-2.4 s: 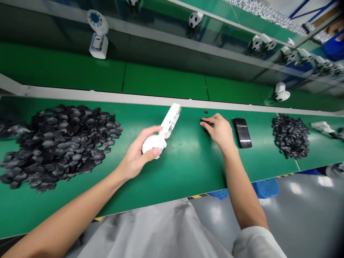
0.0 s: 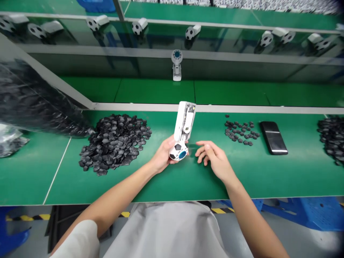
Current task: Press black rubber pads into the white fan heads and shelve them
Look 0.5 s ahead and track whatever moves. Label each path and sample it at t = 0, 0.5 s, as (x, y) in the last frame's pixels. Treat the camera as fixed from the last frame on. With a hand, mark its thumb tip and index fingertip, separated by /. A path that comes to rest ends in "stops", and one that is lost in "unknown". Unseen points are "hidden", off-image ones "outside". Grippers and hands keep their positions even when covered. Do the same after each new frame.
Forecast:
white handheld fan with soccer-ball head: (183, 132) (219, 89)
left hand: (177, 137)/(186, 141) (178, 134)/(182, 130)
right hand: (205, 143)/(196, 143) (218, 82)/(222, 78)

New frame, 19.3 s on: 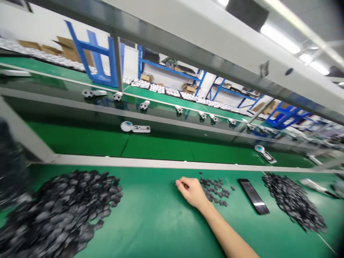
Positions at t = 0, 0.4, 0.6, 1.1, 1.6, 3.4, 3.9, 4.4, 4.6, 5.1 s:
white handheld fan: (135, 128) (135, 128) (135, 128) (135, 128) (135, 128) (135, 128) (148, 163) (165, 206) (169, 194) (172, 193)
right hand: (179, 180)/(180, 188) (179, 183)/(180, 191) (161, 195)/(160, 198) (125, 202)/(119, 199) (128, 196)/(132, 194) unknown

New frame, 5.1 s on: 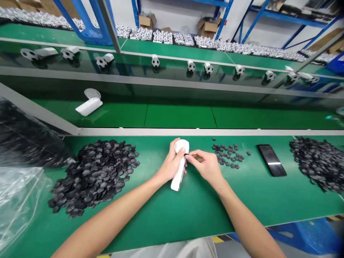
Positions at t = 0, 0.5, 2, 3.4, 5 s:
white handheld fan: (180, 164) (181, 165) (176, 148) (166, 138) hidden
left hand: (186, 149)/(181, 141) (196, 158)/(184, 143) (186, 158)/(183, 137) (182, 146)/(177, 133) unknown
right hand: (187, 157)/(186, 158) (190, 156)/(190, 159) (188, 159)/(189, 159) (225, 143)/(219, 143) unknown

